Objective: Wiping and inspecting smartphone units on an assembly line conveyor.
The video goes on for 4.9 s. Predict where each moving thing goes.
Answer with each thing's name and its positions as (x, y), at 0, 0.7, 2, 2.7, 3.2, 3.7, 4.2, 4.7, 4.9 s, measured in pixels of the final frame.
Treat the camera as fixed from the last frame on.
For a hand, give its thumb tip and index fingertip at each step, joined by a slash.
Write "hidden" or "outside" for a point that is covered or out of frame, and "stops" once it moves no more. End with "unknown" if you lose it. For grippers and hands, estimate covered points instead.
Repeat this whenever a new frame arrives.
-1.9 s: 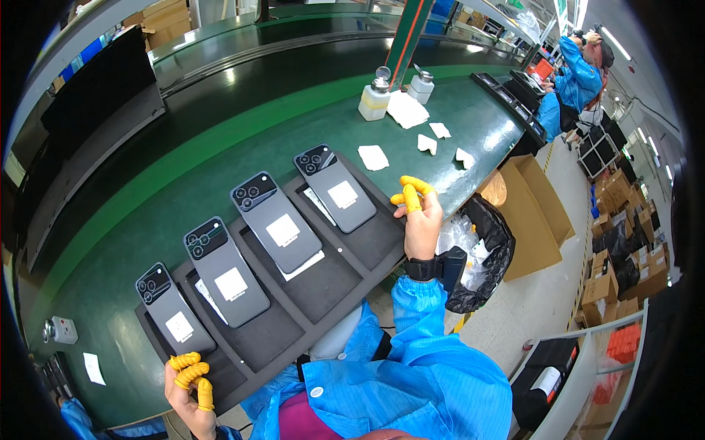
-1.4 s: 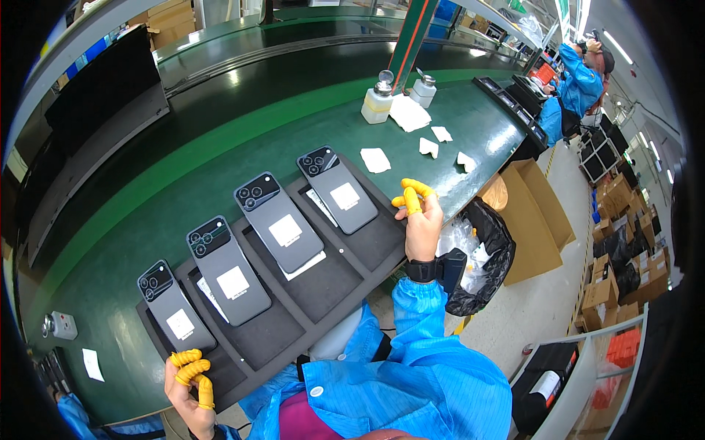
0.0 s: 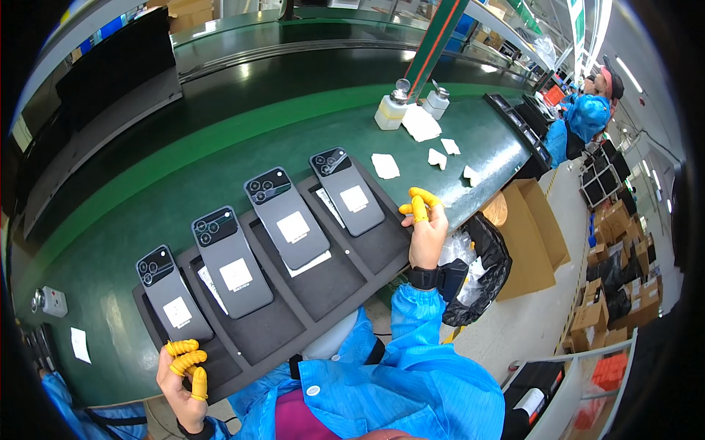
small white wipe: (449, 146) (449, 146) (453, 128) (411, 95) (419, 91) (403, 92) (228, 253) (208, 265) (214, 240)
left hand: (205, 369)/(199, 358) (208, 372)/(208, 363) (203, 368)/(202, 356) (205, 373)/(203, 362) (211, 371)/(208, 360) (217, 373)/(211, 358) (226, 376)/(220, 361) (230, 379)/(223, 365) (230, 380)/(225, 365)
right hand: (415, 200)/(414, 190) (454, 119)/(452, 112) (470, 119)/(456, 119) (415, 100)/(414, 96) (420, 97)/(419, 95) (407, 97)/(399, 91) (241, 267)/(202, 254) (216, 283)/(185, 270) (216, 254)/(192, 239)

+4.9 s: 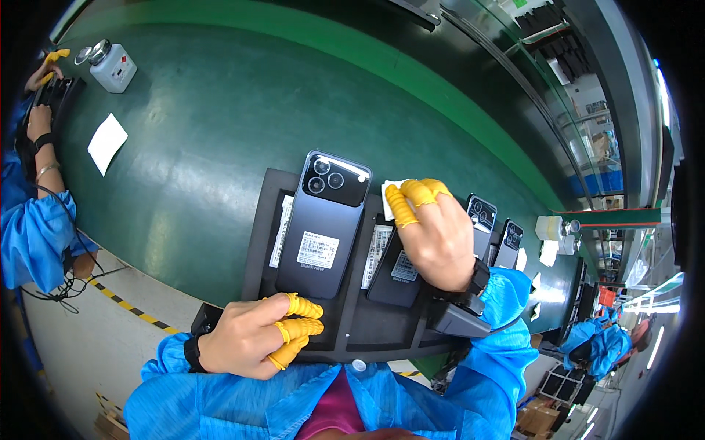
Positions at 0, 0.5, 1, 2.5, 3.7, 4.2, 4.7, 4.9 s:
small white wipe: (393, 196) (370, 210) (405, 204) (491, 269) (498, 246) (506, 244) (541, 270) (541, 269)
left hand: (299, 337)/(312, 326) (299, 336)/(313, 324) (302, 338)/(316, 325) (282, 327)/(296, 314) (284, 321)/(287, 307) (287, 321)/(302, 312) (283, 318)/(298, 309) (282, 336)/(283, 316)
right hand: (402, 223)/(399, 190) (379, 244)/(372, 209) (411, 229)/(412, 202) (482, 287)/(488, 289) (481, 259)/(491, 242) (492, 257)/(497, 253) (537, 274)/(541, 271) (539, 268)/(543, 265)

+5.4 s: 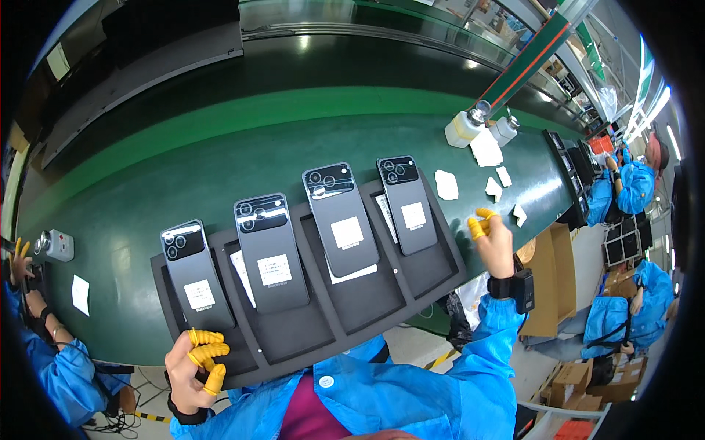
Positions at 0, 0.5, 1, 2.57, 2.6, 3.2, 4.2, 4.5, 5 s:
gray smartphone: (195, 279) (195, 279) (195, 279) (168, 316) (168, 317) (147, 277) (138, 284) (137, 283) (146, 281)
gray smartphone: (409, 206) (409, 206) (409, 206) (420, 269) (420, 267) (412, 232) (428, 213) (421, 219) (423, 216)
left hand: (222, 371)/(221, 352) (175, 356)/(170, 338) (174, 363)/(174, 346) (200, 345)/(124, 303) (200, 344)/(124, 304) (101, 243)/(97, 225) (89, 251)/(101, 234) (88, 248)/(102, 233) (115, 259)/(111, 236)
right hand: (470, 222)/(477, 215) (426, 250)/(433, 242) (354, 190)/(378, 155) (408, 301)/(450, 248) (411, 298)/(451, 246) (422, 215)/(435, 173) (430, 182)/(438, 150) (416, 194)/(424, 155) (411, 190)/(424, 154)

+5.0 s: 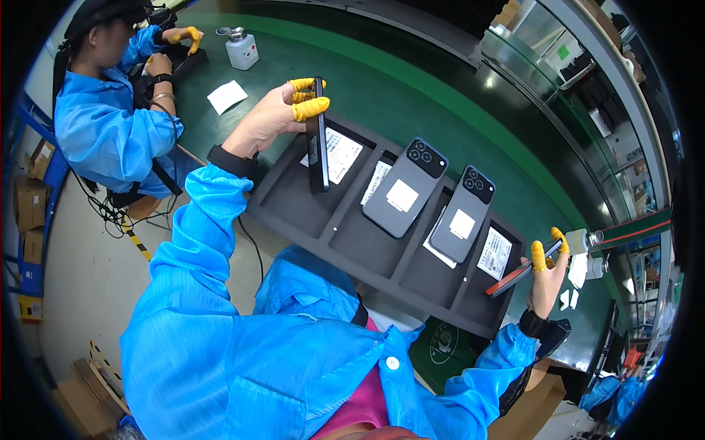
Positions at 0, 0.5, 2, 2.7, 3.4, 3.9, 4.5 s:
gray smartphone: (317, 137) (299, 107) (300, 125) (231, 131) (317, 186) (320, 181) (320, 181)
gray smartphone: (464, 216) (464, 216) (464, 216) (464, 216) (464, 216) (462, 214) (485, 230)
gray smartphone: (522, 271) (551, 259) (533, 268) (530, 270) (501, 282) (484, 292) (484, 292)
left hand: (321, 99)/(319, 85) (271, 72)/(298, 87) (266, 118)/(313, 133) (241, 114)/(278, 108) (351, 163)/(338, 127) (378, 148)/(366, 120) (444, 168)/(425, 139)
right hand: (533, 245)/(551, 232) (569, 247)/(547, 240) (564, 253)/(569, 241) (558, 253)/(570, 245) (490, 245)/(517, 239) (469, 168)/(500, 161) (462, 221)/(523, 169)

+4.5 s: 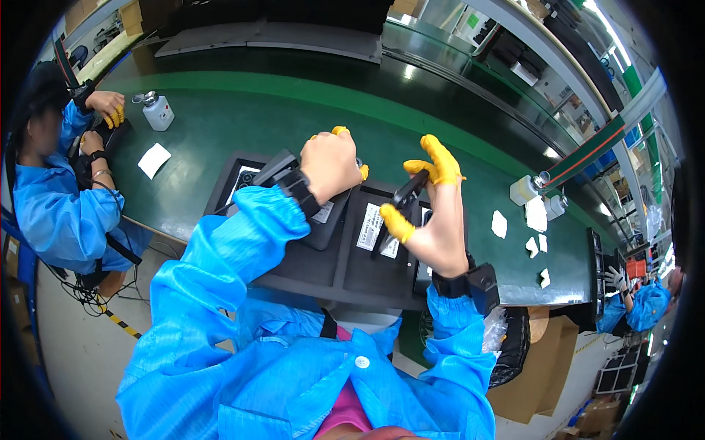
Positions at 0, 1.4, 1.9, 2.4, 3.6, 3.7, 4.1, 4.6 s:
gray smartphone: (326, 209) (315, 210) (295, 189) (220, 168) (204, 211) (222, 206) (300, 192) (326, 234)
gray smartphone: (401, 212) (388, 221) (411, 207) (424, 178) (481, 215) (485, 216) (420, 213) (397, 245)
left hand: (361, 168)/(337, 147) (346, 192)/(324, 148) (285, 135)/(287, 134) (174, 139)/(224, 151) (194, 179)/(237, 173) (185, 170)/(235, 168) (299, 161)/(267, 106) (334, 213)/(314, 169)
right hand: (384, 211)/(426, 143) (390, 199)/(409, 162) (449, 175)/(419, 172) (452, 171)/(413, 173) (482, 202)/(436, 179) (486, 203)/(442, 182) (420, 188)/(453, 164) (368, 223)/(409, 189)

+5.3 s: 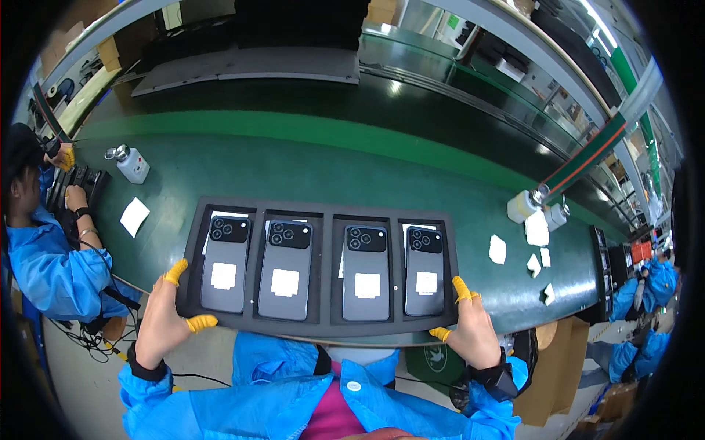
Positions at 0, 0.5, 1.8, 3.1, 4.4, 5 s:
black foam tray: (326, 269) (516, 149) stops
gray smartphone: (225, 265) (496, 138) stops
gray smartphone: (285, 271) (512, 140) stops
gray smartphone: (366, 273) (525, 149) stops
gray smartphone: (425, 272) (495, 147) stops
left hand: (215, 323)/(180, 261) (351, 141)/(336, 107) (283, 211)/(278, 179) (282, 214)/(278, 185) stops
right hand: (436, 333)/(459, 284) (460, 208)/(480, 182) (341, 221)/(341, 211) (342, 226)/(342, 213) stops

